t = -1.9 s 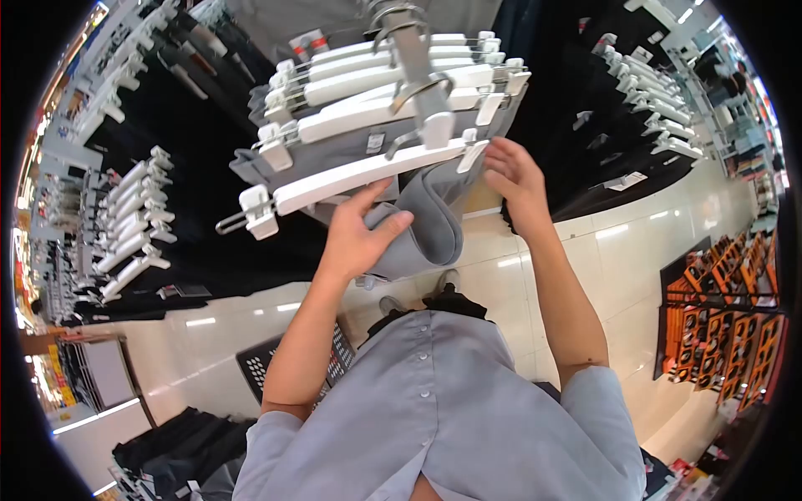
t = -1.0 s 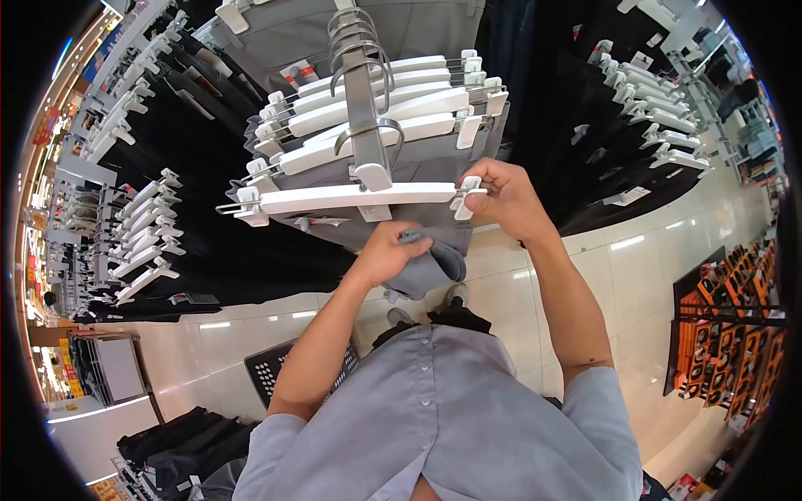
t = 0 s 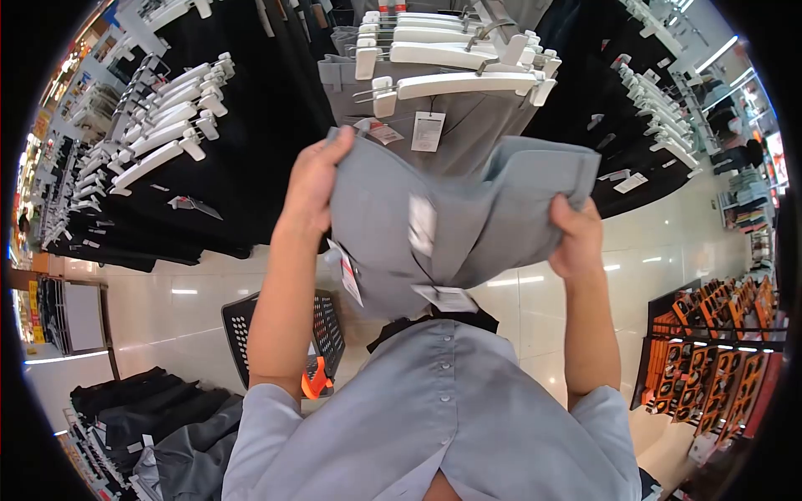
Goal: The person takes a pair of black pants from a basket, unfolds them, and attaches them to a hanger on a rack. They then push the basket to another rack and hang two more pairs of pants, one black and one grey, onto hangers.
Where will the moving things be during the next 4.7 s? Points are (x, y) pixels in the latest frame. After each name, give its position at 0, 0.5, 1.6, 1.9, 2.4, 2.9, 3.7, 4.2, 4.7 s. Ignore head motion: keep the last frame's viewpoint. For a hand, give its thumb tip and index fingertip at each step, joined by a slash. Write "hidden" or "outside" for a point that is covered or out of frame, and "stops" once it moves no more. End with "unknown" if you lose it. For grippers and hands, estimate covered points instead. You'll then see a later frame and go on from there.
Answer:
grey pants: (445, 219) (505, 210) (506, 236) (504, 235) (511, 253) (512, 231) (515, 229) (522, 235) (521, 237)
left hand: (351, 126)/(366, 144) (346, 166)/(377, 152) (503, 231)/(502, 221) (482, 241)/(487, 227) (462, 254)/(477, 241) (467, 241)/(464, 224) (475, 256)/(451, 213) (450, 251)/(449, 226) (437, 256)/(437, 236)
right hand: (557, 197)/(534, 176) (636, 173)/(596, 147) (564, 189)/(541, 176) (573, 187)/(550, 174) unknown

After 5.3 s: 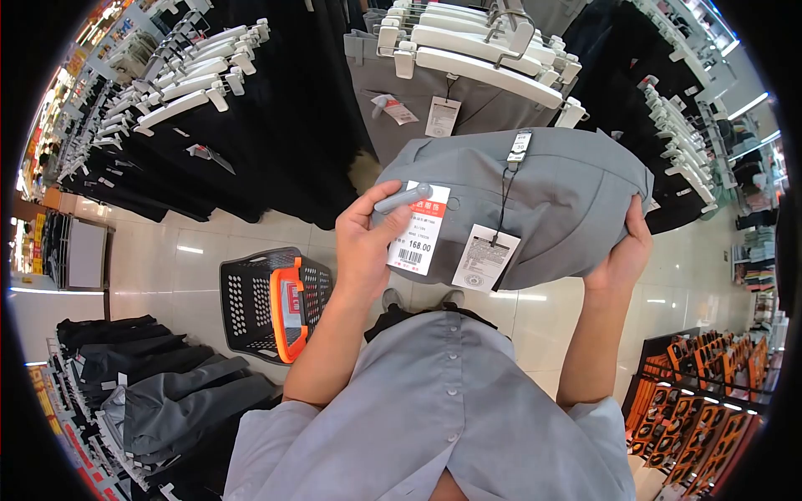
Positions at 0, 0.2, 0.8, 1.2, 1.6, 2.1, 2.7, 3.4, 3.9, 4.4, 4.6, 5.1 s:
grey pants: (516, 203) (525, 203) (540, 186) (543, 181) (554, 182) (531, 185) (530, 177) (508, 220) (510, 227) (515, 231) (517, 234) (517, 227)
left hand: (411, 211)/(403, 184) (430, 236)/(413, 185) (407, 222)/(407, 197) (459, 236)/(438, 190) (426, 206)/(437, 229) (424, 215)/(446, 198) (452, 235)/(480, 205) (461, 183)/(465, 172) (446, 176)/(460, 167) (457, 182)/(466, 170) (467, 189)/(471, 176) (492, 209)/(484, 191)
right hand: (636, 196)/(613, 170) (635, 193)/(613, 168) (643, 169)/(620, 145) (645, 152)/(615, 121) (663, 149)/(634, 117) (632, 153)/(601, 125) (617, 153)/(591, 128) (491, 243)/(490, 212) (464, 275)/(483, 204) (471, 273)/(488, 209) (478, 268)/(489, 218) (511, 251)/(513, 220)

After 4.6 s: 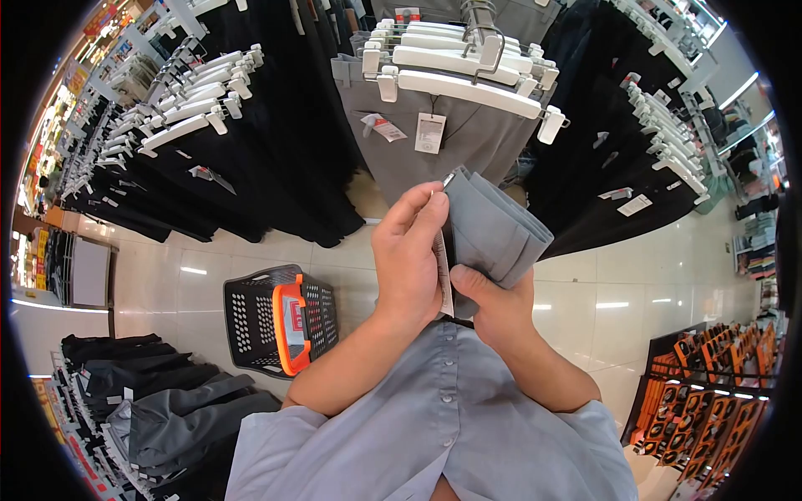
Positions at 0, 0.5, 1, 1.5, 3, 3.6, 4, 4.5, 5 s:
grey pants: (491, 235) (492, 229) (492, 232) (490, 244) (498, 224) (537, 182) (535, 167) (518, 157) (512, 163)
left hand: (440, 197)/(446, 185) (466, 213)/(459, 198) (425, 210)/(440, 199) (412, 265)/(409, 192) (508, 221)/(501, 201) (536, 174)/(529, 172) (529, 161)/(523, 156) (519, 149)/(512, 145) (516, 151)/(522, 146)
right hand: (457, 268)/(466, 222) (489, 253)/(491, 223) (500, 254)/(495, 211) (552, 273)/(543, 242) (517, 211)/(526, 193) (553, 180)/(553, 165) (561, 121)/(563, 93) (547, 124)/(541, 105) (540, 121)/(536, 103)

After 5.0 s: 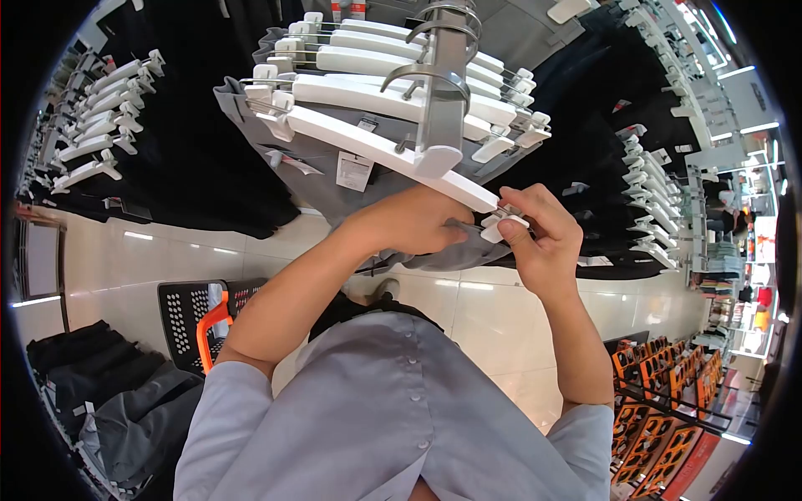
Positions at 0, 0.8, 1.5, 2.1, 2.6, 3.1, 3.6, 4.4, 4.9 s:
grey pants: (449, 253) (445, 260) (439, 260) (426, 250) (411, 228) (371, 226) (355, 224) (278, 254) (263, 250)
white clip hanger: (401, 157) (397, 153) (389, 159) (398, 156) (400, 164) (406, 159) (404, 159) (344, 187) (307, 193)
left hand: (458, 240)/(469, 226) (457, 245)/(467, 230) (459, 240)/(478, 223) (479, 231)/(486, 200) (372, 235)/(387, 198) (278, 228)/(286, 199) (255, 216)/(251, 168) (244, 233)/(240, 191) (240, 232)/(233, 215)
right hand: (500, 222)/(502, 195) (501, 219)/(507, 192) (498, 215)/(502, 205) (494, 223)/(509, 181) (485, 216)/(508, 167) (495, 206)/(509, 156) (487, 204)/(505, 153) (239, 198)/(224, 162) (226, 213)/(232, 189)

